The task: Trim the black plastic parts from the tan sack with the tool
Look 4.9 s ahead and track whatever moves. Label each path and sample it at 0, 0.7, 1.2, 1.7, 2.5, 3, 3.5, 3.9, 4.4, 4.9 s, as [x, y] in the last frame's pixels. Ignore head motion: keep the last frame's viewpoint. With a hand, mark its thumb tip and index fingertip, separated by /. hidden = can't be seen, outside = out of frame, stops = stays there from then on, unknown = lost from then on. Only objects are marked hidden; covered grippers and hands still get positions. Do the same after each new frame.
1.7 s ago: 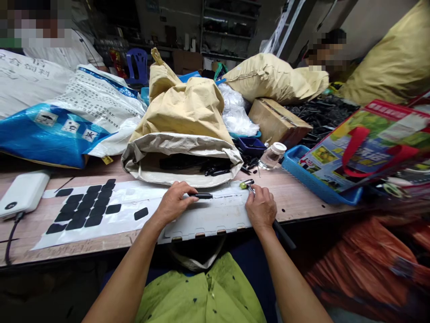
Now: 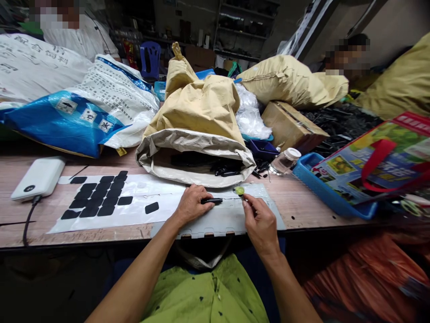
green-tipped metal tool with black handle: [242, 196] [258, 190] [259, 190] [258, 190] [258, 190] [258, 190] [236, 196] [221, 200] [243, 192] [259, 188]
black plastic part: [211, 200] [223, 221] hidden hidden hidden hidden hidden hidden hidden hidden
black plastic part: hidden hidden hidden hidden [182, 164] [213, 200] stops
left hand: [212, 204]/[213, 199] [225, 226]/[225, 224] [194, 245]/[200, 237] [218, 205]/[214, 208] [188, 170]/[186, 161] [214, 204]/[219, 191] [215, 203]/[214, 199] stops
right hand: [247, 202]/[242, 195] [261, 196]/[261, 191] [261, 197]/[261, 190] [261, 196]/[261, 191] [261, 197]/[261, 191] [261, 197]/[261, 190] [242, 201]/[237, 194] [228, 206]/[221, 199] [247, 199]/[243, 192] [263, 195]/[261, 189]

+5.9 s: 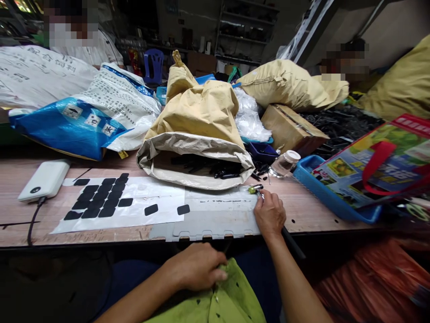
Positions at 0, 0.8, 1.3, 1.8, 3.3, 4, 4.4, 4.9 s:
green-tipped metal tool with black handle: [259, 191] [259, 191] [258, 191] [258, 192] [221, 202] [257, 194] stops
black plastic part: hidden hidden hidden [206, 193] [207, 203] [209, 204] [220, 234] hidden
left hand: [223, 269]/[223, 267] [197, 173]/[195, 168] [193, 176]/[193, 172] [211, 199]/[212, 193] [209, 206]/[212, 202] [209, 207]/[210, 203] [219, 237]/[222, 234] [199, 261]/[202, 252]
right hand: [261, 198]/[261, 192] [261, 197]/[261, 191] [261, 198]/[261, 192] [261, 198]/[261, 192] [226, 209]/[220, 200] [260, 200]/[258, 194] stops

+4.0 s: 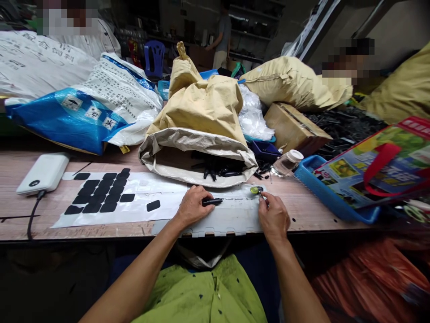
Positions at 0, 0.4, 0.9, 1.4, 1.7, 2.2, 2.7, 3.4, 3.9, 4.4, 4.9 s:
green-tipped metal tool with black handle: [259, 193] [257, 190] [257, 191] [257, 190] [257, 191] [257, 190] [259, 192] [226, 197] [261, 188] [264, 187] [264, 187]
black plastic part: [212, 202] [224, 232] hidden hidden hidden hidden hidden hidden hidden hidden hidden
black plastic part: hidden hidden hidden hidden hidden [208, 195] [210, 199] [210, 199] [209, 200] [226, 249] hidden
left hand: [211, 205]/[212, 201] [223, 235]/[225, 232] [200, 257]/[203, 249] [209, 171]/[208, 174] [197, 168]/[196, 168] [210, 197]/[210, 194] [212, 203]/[211, 198] [211, 203]/[213, 198] [210, 203]/[211, 199] [223, 247]/[227, 244] [204, 256]/[209, 247]
right hand: [262, 199]/[261, 193] [260, 197]/[260, 192] [260, 197]/[260, 191] [261, 197]/[261, 191] [260, 197]/[261, 191] [260, 197]/[261, 191] [260, 198]/[257, 191] [230, 204]/[224, 196] [263, 193]/[261, 187] [267, 193]/[267, 188] [267, 193]/[267, 188]

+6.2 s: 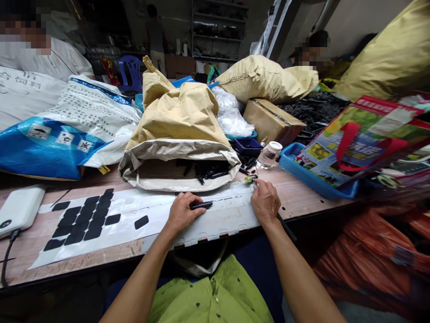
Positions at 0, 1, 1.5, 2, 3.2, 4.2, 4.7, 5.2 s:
green-tipped metal tool with black handle: [253, 181] [214, 204] [249, 185] [247, 184] [246, 184] [247, 184] [215, 199] [216, 204]
left hand: [203, 208]/[203, 203] [203, 208]/[204, 204] [204, 208]/[203, 205] [203, 208]/[204, 204] [200, 174]/[197, 181] [204, 208]/[204, 204] stops
right hand: [257, 187]/[255, 181] [222, 208]/[215, 201] [252, 190]/[250, 184] [250, 190]/[249, 184] [250, 189]/[249, 184] [251, 189]/[249, 183] [219, 206]/[212, 199] [225, 207]/[218, 201]

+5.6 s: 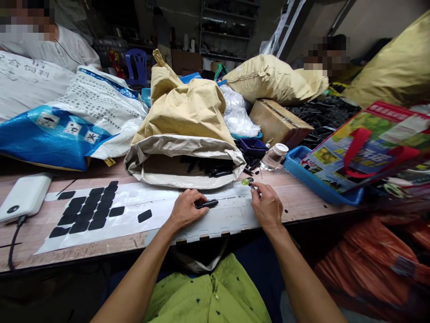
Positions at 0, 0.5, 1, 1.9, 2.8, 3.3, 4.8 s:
green-tipped metal tool with black handle: [251, 185] [249, 183] [250, 183] [250, 183] [249, 183] [249, 184] [241, 190]
black plastic part: hidden hidden hidden [191, 168] [205, 203] stops
left hand: [205, 208]/[206, 203] [211, 213]/[210, 211] [197, 253]/[198, 244] [194, 172]/[192, 171] [207, 205]/[205, 202] stops
right hand: [254, 190]/[251, 184] [254, 188]/[252, 182] [253, 188]/[253, 183] [253, 188]/[253, 183] [253, 189]/[253, 183] [253, 189]/[253, 183] [245, 196]/[242, 189]

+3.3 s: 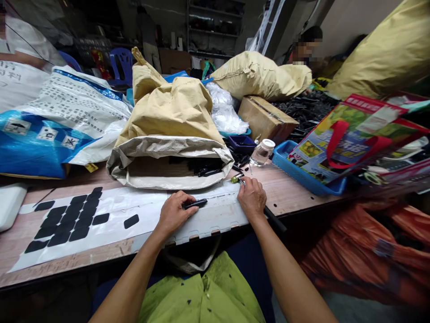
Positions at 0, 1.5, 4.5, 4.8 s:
green-tipped metal tool with black handle: [239, 180] [230, 187] [240, 178] [239, 179]
right hand: [243, 185]/[242, 179] [234, 193]/[230, 186] [243, 184]/[243, 179] [243, 184]/[242, 179]

